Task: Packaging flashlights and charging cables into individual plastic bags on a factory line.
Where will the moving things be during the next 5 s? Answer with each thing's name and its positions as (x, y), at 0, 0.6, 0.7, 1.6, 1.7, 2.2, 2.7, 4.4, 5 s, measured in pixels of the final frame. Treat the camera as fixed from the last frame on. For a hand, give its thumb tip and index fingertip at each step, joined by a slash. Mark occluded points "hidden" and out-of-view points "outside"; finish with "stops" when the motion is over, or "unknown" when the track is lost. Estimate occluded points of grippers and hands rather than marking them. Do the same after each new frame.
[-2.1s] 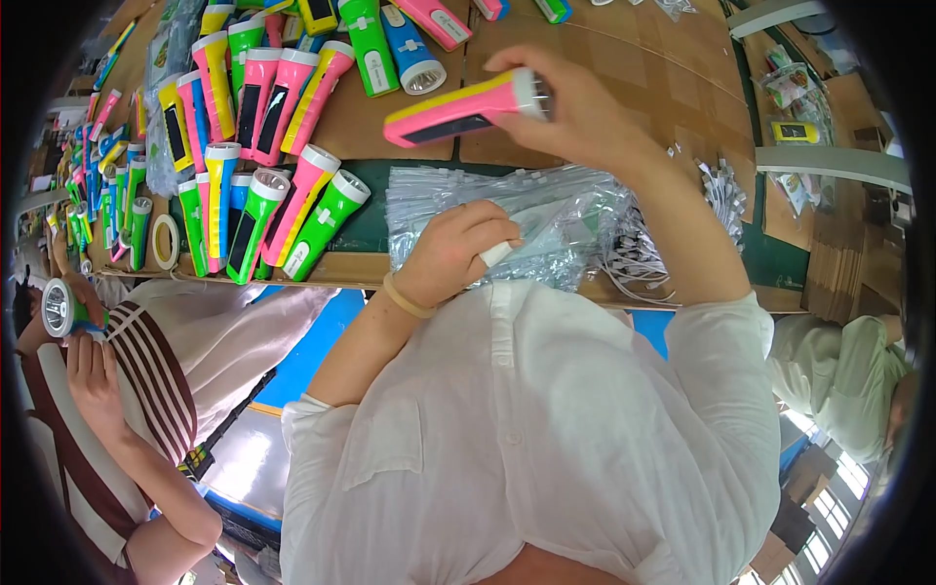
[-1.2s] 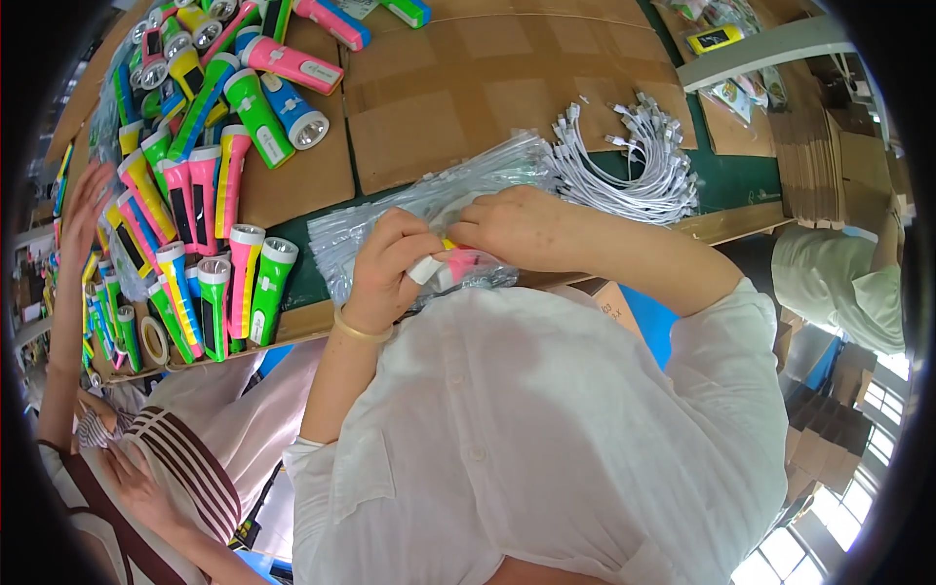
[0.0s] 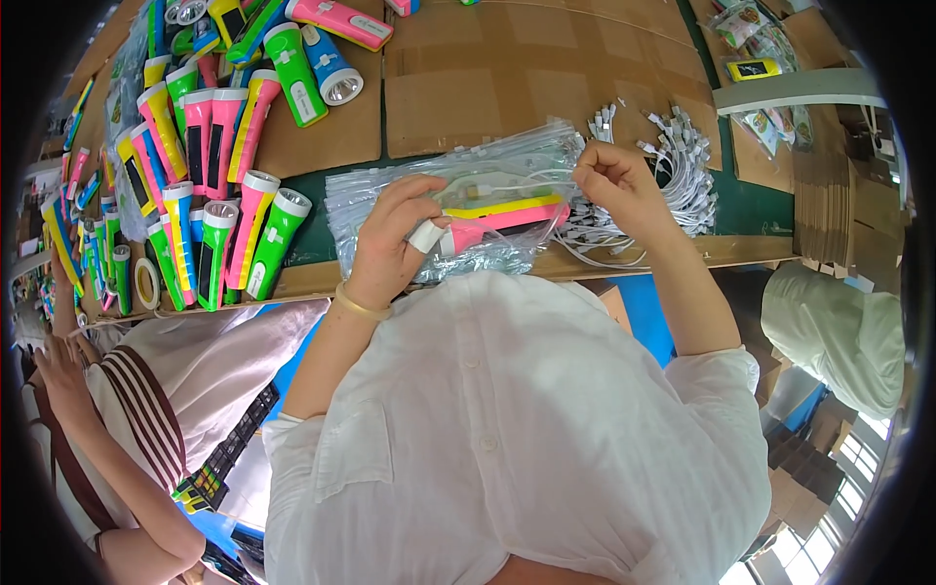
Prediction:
pink and yellow flashlight: (500, 221) (477, 236) (476, 235) (717, 12) hidden hidden hidden hidden hidden
pink and yellow flashlight: (339, 20) (339, 20) (339, 20) (339, 20) (339, 20) (339, 20) (339, 20) (533, 187) (518, 208)
clear plastic zip bag: (500, 208) (484, 228) (481, 229) (726, 13) (735, 11) hidden hidden hidden hidden
clear plastic zip bag: hidden hidden hidden (500, 195) (503, 192) (497, 202) (475, 210) (499, 207) (513, 195)
left hand: (443, 222)/(434, 210) (421, 225)/(424, 210) (422, 226)/(424, 213) (471, 174)/(473, 157) (472, 174)/(474, 156) (483, 171)/(487, 159) (429, 189)/(427, 177) (459, 224)/(463, 215) (458, 214)/(458, 202)
right hand: (574, 176)/(584, 185) (451, 224)/(448, 202) (446, 229)/(445, 211) (734, 21)/(740, 17) (731, 18)/(740, 11) (511, 162)/(510, 150) (478, 179)/(462, 167) (567, 210)/(542, 173) (640, 183)/(640, 181)

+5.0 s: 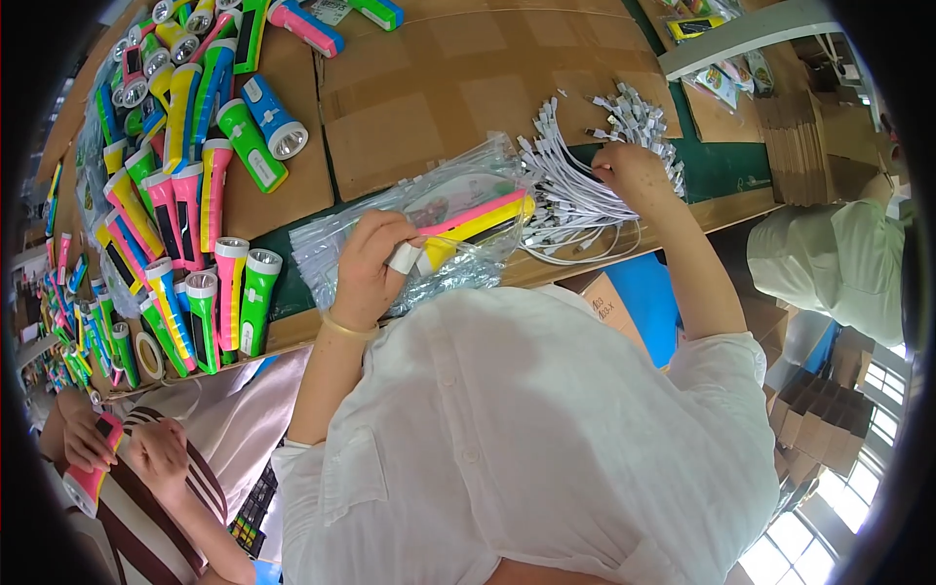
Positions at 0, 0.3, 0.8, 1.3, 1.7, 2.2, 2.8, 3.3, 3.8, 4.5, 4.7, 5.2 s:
pink and yellow flashlight: (471, 228) (469, 229) (467, 231) (440, 252) (453, 239) (484, 236) hidden hidden hidden hidden hidden hidden
green and blue flashlight: (272, 117) (272, 117) (272, 117) (272, 117) (272, 117) (272, 117) (272, 117) (272, 117) (272, 117) (290, 113) (335, 86) (437, 220)
clear plastic zip bag: (465, 215) (464, 216) (466, 216) (454, 237) (453, 232) (484, 229) hidden hidden hidden hidden hidden hidden
clear plastic zip bag: hidden hidden hidden hidden hidden (438, 196) (449, 219) (411, 238) (400, 242) (422, 216) (417, 216) (440, 237)
white charging cable: (588, 171) (653, 70) (493, 170) hidden hidden hidden hidden hidden hidden hidden hidden hidden
left hand: (417, 245)/(413, 234) (419, 248)/(414, 237) (420, 247)/(412, 237) (397, 251)/(389, 238) (389, 259)/(383, 246) (412, 204)/(410, 187) (416, 205)/(413, 191) (371, 230)/(366, 219) (374, 238)/(373, 223) (418, 250)/(424, 241) (415, 253)/(417, 243) (410, 251)/(408, 242)
right hand: (600, 169)/(600, 167) (675, 113)/(667, 113) (546, 162)/(558, 169) (435, 242)/(438, 221) (473, 216)/(474, 201) (542, 177)/(539, 168) (507, 84)/(499, 60) (431, 195)/(418, 189) (423, 210)/(410, 207) (327, 98)/(293, 94) (365, 89)/(360, 63) (478, 233)/(447, 196)

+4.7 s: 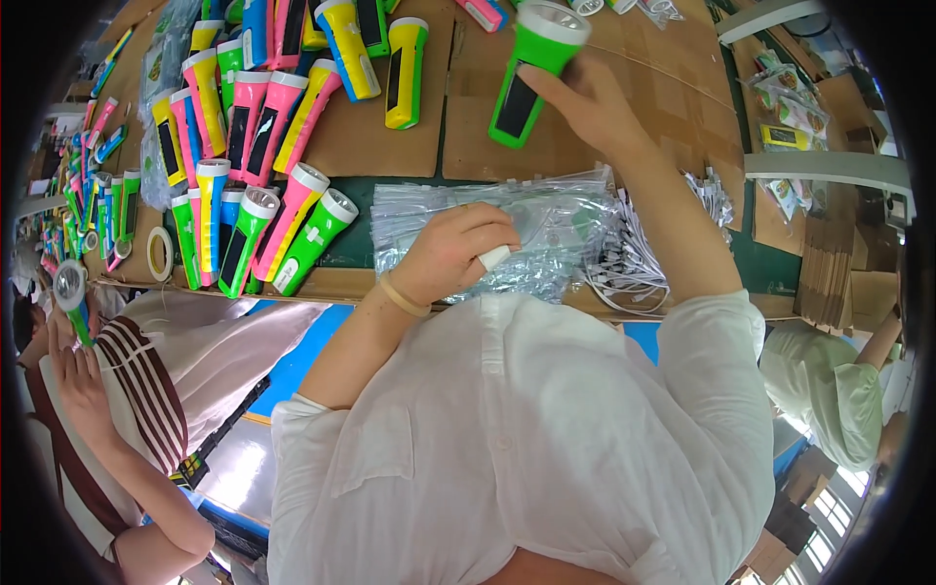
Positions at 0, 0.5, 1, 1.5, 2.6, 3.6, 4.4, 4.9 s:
green and blue flashlight: (532, 73) (563, 232) (568, 257) hidden (548, 261) (554, 267) hidden hidden
clear plastic zip bag: (544, 222) (557, 249) (562, 238) hidden (544, 248) (549, 256) (776, 114) (776, 114)
clear plastic zip bag: hidden hidden hidden hidden hidden (539, 206) (548, 228) (523, 241)
white charging cable: hidden hidden (661, 202) (780, 179) (546, 263) hidden hidden hidden
right hand: (518, 82)/(517, 56) (565, 255)/(549, 212) (663, 192)/(665, 191) (781, 188)/(766, 190) (559, 242)/(570, 231) (607, 246)/(608, 235) (572, 185)/(568, 167) (548, 201)/(536, 188)

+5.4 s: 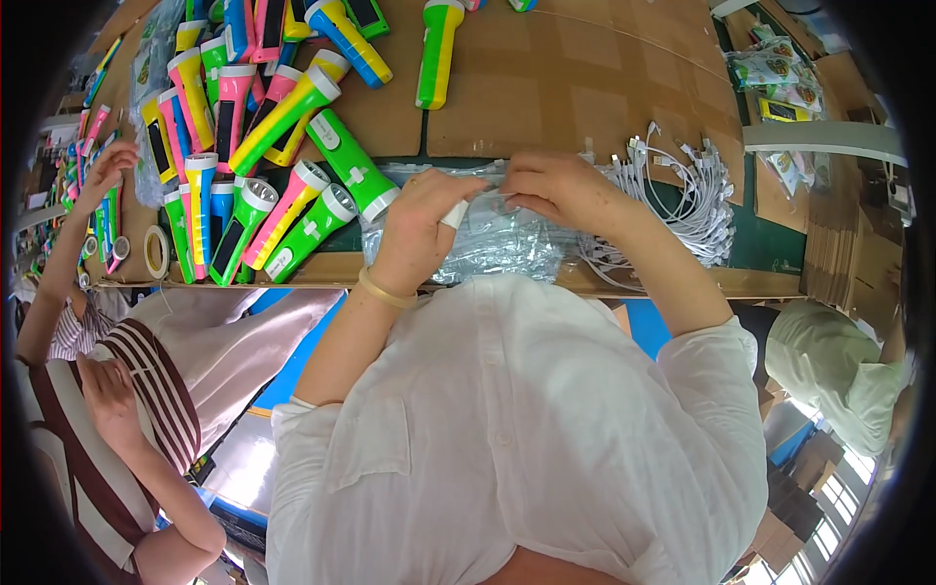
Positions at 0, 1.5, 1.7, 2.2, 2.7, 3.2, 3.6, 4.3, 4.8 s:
yellow and green flashlight: (437, 53) (577, 124) (543, 198) (550, 227) (555, 227) (551, 229) (526, 235) (540, 237) (739, 67)
clear plastic zip bag: (505, 219) (543, 220) (537, 230) (540, 213) (548, 212) (547, 213) (533, 225) (531, 223) (755, 63)
white charging cable: hidden hidden hidden (638, 190) (709, 138) (572, 195) hidden hidden hidden
left hand: (461, 205)/(469, 183) (505, 241)/(511, 233) (499, 235)/(505, 226) (481, 231)/(484, 219) (495, 230)/(494, 217) (491, 226)/(489, 212) (468, 226)/(469, 213) (461, 189)/(463, 174) (484, 176)/(482, 157)
right hand: (517, 202)/(508, 192) (565, 181)/(552, 130) (577, 232)/(559, 190) (630, 187)/(630, 182) (748, 171)/(742, 183) (609, 205)/(621, 216) (514, 224)/(515, 199) (593, 220)/(595, 206) (780, 78)/(778, 74)

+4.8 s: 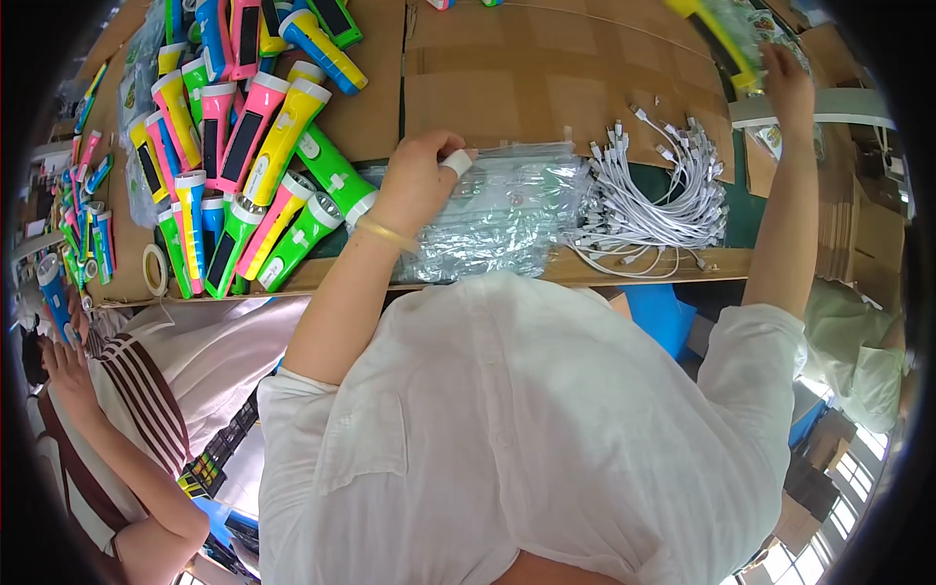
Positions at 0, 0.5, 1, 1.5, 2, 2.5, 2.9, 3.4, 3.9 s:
blue and yellow flashlight: (322, 50) (322, 50) (322, 50) (322, 50) (322, 50) (339, 47) (511, 116) (497, 229) (520, 221)
clear plastic zip bag: (505, 190) (493, 196) (491, 194) (469, 214) (485, 192) (496, 204) (495, 209) (519, 205) (534, 206)
left hand: (465, 172)/(461, 153) (465, 171)/(470, 156) (453, 172)/(457, 162) (425, 197)/(424, 175) (430, 206)/(444, 193) (472, 226)/(485, 220) (467, 213)/(473, 205) (474, 228)/(478, 220) (456, 223)/(455, 211)
right hand: (761, 49)/(759, 46) (512, 162)/(512, 140) (517, 160)/(519, 151) (469, 179)/(453, 171) (531, 112)/(528, 95) (353, 66)/(366, 36) (509, 166)/(501, 114) (537, 230)/(528, 212) (671, 206)/(671, 202)

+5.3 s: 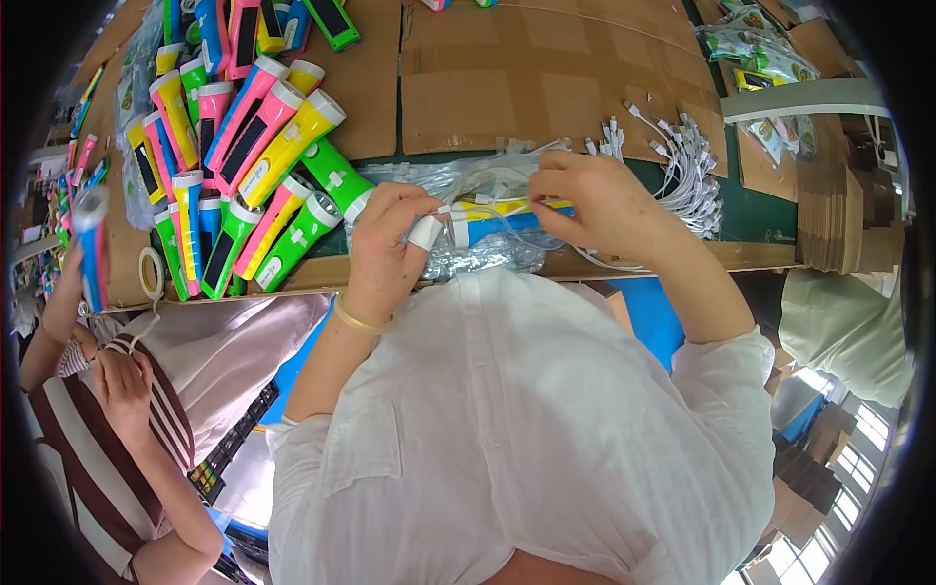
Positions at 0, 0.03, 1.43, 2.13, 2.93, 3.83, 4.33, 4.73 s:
blue and yellow flashlight: (507, 219) (506, 221) (525, 244) hidden hidden hidden hidden hidden
green and blue flashlight: (338, 177) (338, 177) (338, 177) (338, 177) (338, 177) (342, 183) (523, 140) (524, 203)
clear plastic zip bag: (502, 205) (501, 205) (517, 226) (739, 26) stops
clear plastic zip bag: hidden hidden (514, 180) (522, 197) (471, 225) (496, 217) (496, 213) (508, 240)
left hand: (435, 221)/(431, 208) (437, 221)/(434, 207) (461, 198)/(465, 194) (478, 189)/(477, 176) (425, 212)/(428, 192) (487, 261)/(486, 254) (483, 227)/(479, 218) (483, 227)/(482, 217)
right hand: (542, 202)/(544, 195) (527, 202)/(529, 193) (578, 234)/(576, 221) (558, 121)/(550, 90) (473, 200)/(459, 191) (371, 175)/(340, 181) (546, 154)/(534, 86) (556, 224)/(533, 172)

